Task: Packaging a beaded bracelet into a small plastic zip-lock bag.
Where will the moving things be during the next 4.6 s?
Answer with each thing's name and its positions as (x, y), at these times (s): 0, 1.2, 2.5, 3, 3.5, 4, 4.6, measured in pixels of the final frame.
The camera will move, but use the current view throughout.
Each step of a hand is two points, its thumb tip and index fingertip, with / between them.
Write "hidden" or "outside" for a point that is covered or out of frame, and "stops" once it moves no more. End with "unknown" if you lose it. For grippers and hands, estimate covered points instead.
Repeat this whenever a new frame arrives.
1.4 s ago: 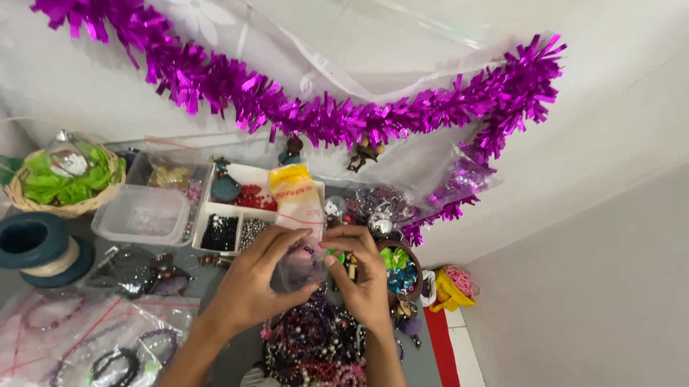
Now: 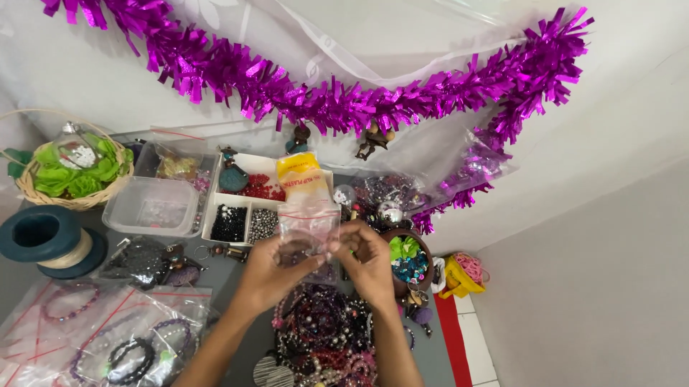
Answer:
purple beaded bracelet: (296, 253) (310, 247) (316, 281) hidden hidden hidden hidden
small clear zip-lock bag: (307, 236) (300, 221) (318, 266) (312, 253) (311, 255) (314, 260) (318, 261)
left hand: (327, 264)/(320, 246) (306, 244)/(301, 228) (314, 276)/(316, 261) (299, 248)/(301, 235) (296, 245)/(299, 241) (310, 254)/(311, 248) (317, 255)/(319, 249)
right hand: (328, 241)/(333, 234) (322, 241)/(326, 235) (333, 233)/(334, 228) (332, 244)/(334, 238) (318, 253)/(324, 236) (319, 251)/(322, 246) (324, 249)/(325, 245)

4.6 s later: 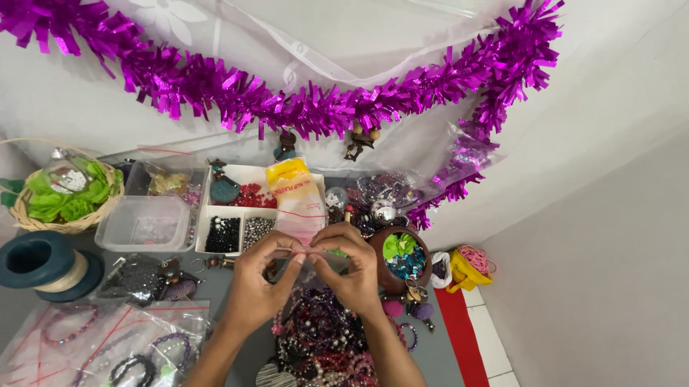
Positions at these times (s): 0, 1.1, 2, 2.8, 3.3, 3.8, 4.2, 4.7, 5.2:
purple beaded bracelet: hidden hidden hidden hidden hidden hidden (296, 298) (276, 286) (290, 231)
small clear zip-lock bag: (305, 266) (297, 262) (299, 265) (290, 263) (300, 247) (302, 284) (298, 282) (280, 267) (276, 232)
left hand: (304, 259)/(306, 254) (282, 247)/(283, 242) (286, 251)/(286, 245) (271, 250)/(269, 248) (303, 264)/(296, 237) (292, 266)/(299, 251) (281, 259)/(285, 249) (252, 246)/(262, 241) (210, 234)/(241, 207)
right hand: (310, 253)/(310, 249) (319, 249)/(318, 244) (317, 248)/(317, 249) (317, 254)/(315, 249) (313, 260)/(304, 240) (305, 259)/(309, 255) (320, 250)/(322, 248) (323, 257)/(317, 236) (320, 248)/(319, 232)

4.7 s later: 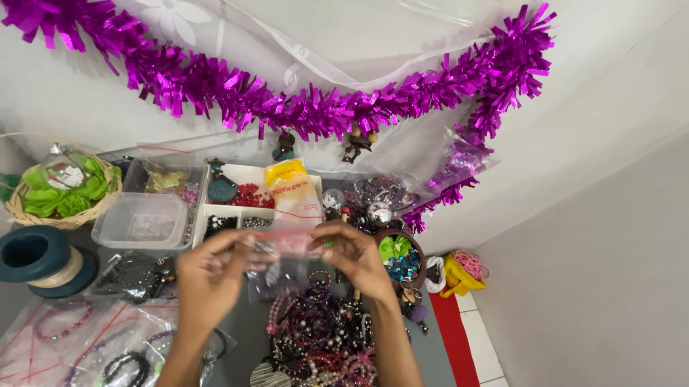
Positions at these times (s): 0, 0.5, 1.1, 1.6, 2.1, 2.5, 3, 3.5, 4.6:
purple beaded bracelet: (274, 284) (290, 229) (302, 230) (297, 241) (282, 248) (183, 297) (105, 382) (98, 385) (106, 371)
small clear zip-lock bag: (279, 264) (276, 230) (286, 246) (280, 252) (269, 253) (195, 305) (122, 352) (116, 355) (120, 334)
left hand: (252, 244)/(262, 239) (211, 230)/(241, 206) (270, 249)/(281, 221) (289, 258)/(274, 221) (264, 267)/(261, 237) (199, 316)/(205, 292) (135, 355)/(126, 318) (128, 334)/(104, 289) (291, 260)/(287, 244)
right hand: (321, 256)/(316, 235) (319, 247)/(319, 231) (318, 244)/(318, 224) (317, 238)/(318, 231) (319, 238)/(316, 235) (337, 231)/(330, 229) (324, 234)/(318, 232) (302, 246)/(300, 231) (320, 240)/(317, 237)

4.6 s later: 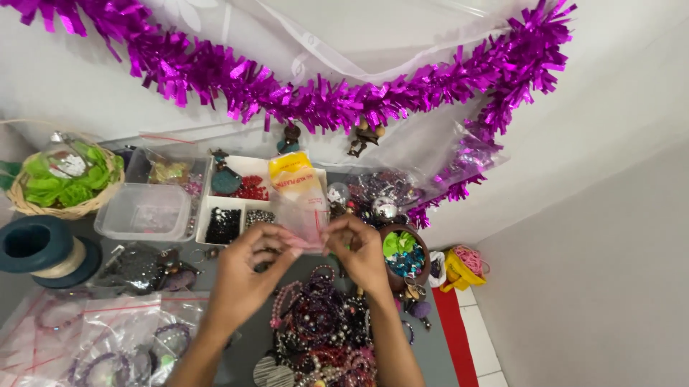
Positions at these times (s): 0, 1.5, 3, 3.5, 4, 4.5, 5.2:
small clear zip-lock bag: (298, 223) (297, 221) (295, 251) (263, 237) (265, 238) (268, 241) (272, 248)
bunch of pale pink beaded bracelets: hidden hidden hidden hidden hidden (340, 332) (344, 313)
left hand: (296, 257)/(293, 241) (285, 259)/(284, 248) (304, 273)/(299, 228) (279, 255)/(260, 206) (281, 258)/(263, 209) (285, 262)/(268, 211) (287, 267)/(274, 217)
right hand: (325, 237)/(322, 233) (315, 246)/(299, 238) (320, 254)/(326, 248) (359, 327)/(340, 299) (367, 343)/(350, 323) (346, 319)/(336, 302) (334, 308)/(327, 295)

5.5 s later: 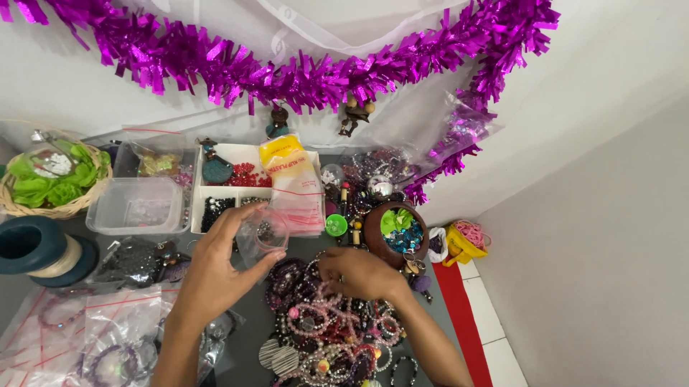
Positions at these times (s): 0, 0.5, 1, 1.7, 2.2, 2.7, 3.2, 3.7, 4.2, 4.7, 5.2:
small clear zip-lock bag: (263, 236) (266, 240) (266, 239) (263, 235) (260, 229) (262, 234) (277, 246) (279, 244) (274, 242) (275, 241) (283, 229)
pink bracelet with large bright pink bead: (308, 318) (308, 318) (308, 318) (281, 291) (263, 298) (331, 225) (298, 237) (290, 235) (269, 241) (274, 261) (284, 249)
bunch of pale pink beaded bracelets: (336, 306) (338, 266) (333, 319) (328, 303) stops
left hand: (280, 255)/(263, 205) (283, 260)/(269, 203) (283, 259)/(268, 201) (281, 257)/(264, 199) (279, 248)/(262, 195) (283, 253)/(261, 197) (298, 264)/(276, 213) (308, 264)/(276, 213) (302, 257)/(269, 215) (262, 248)/(262, 231) (280, 257)/(289, 241)
right hand: (329, 289)/(329, 283) (338, 242)/(328, 239) (311, 309)/(298, 288) (315, 263)/(302, 256) (265, 308)/(263, 310) (339, 222)/(327, 212) (320, 232)/(314, 216) (300, 220)/(301, 216) (296, 225)/(291, 219) (297, 218)/(300, 211) (304, 197)/(315, 169)

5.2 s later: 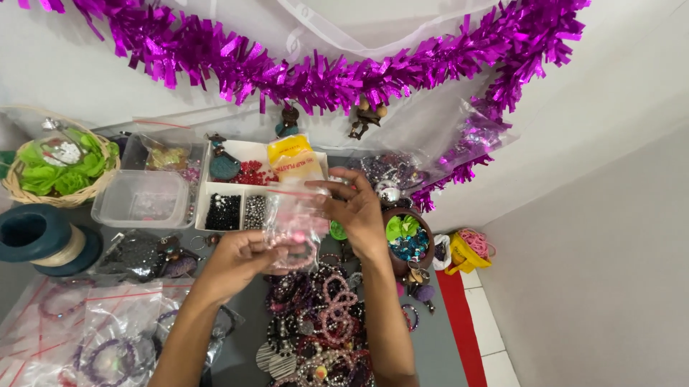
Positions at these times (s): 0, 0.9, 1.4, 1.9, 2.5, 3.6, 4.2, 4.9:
small clear zip-lock bag: (293, 229) (274, 206) (273, 201) (298, 218) (302, 225) (287, 223) stops
pink bracelet with large bright pink bead: (293, 249) (282, 223) (282, 219) (296, 235) (297, 246) (265, 230) stops
left hand: (288, 257)/(298, 242) (261, 226)/(276, 208) (277, 250)/(274, 208) (284, 267)/(290, 222) (282, 266)/(296, 240) (251, 247)/(250, 224) (247, 249)/(250, 224) (244, 249)/(248, 226)
right hand: (316, 198)/(328, 170) (305, 216)/(304, 209) (306, 226)/(306, 201) (316, 200)/(305, 196) (317, 190)/(315, 188) (324, 193)/(318, 194) (317, 201)/(314, 195) (320, 200)/(319, 195)

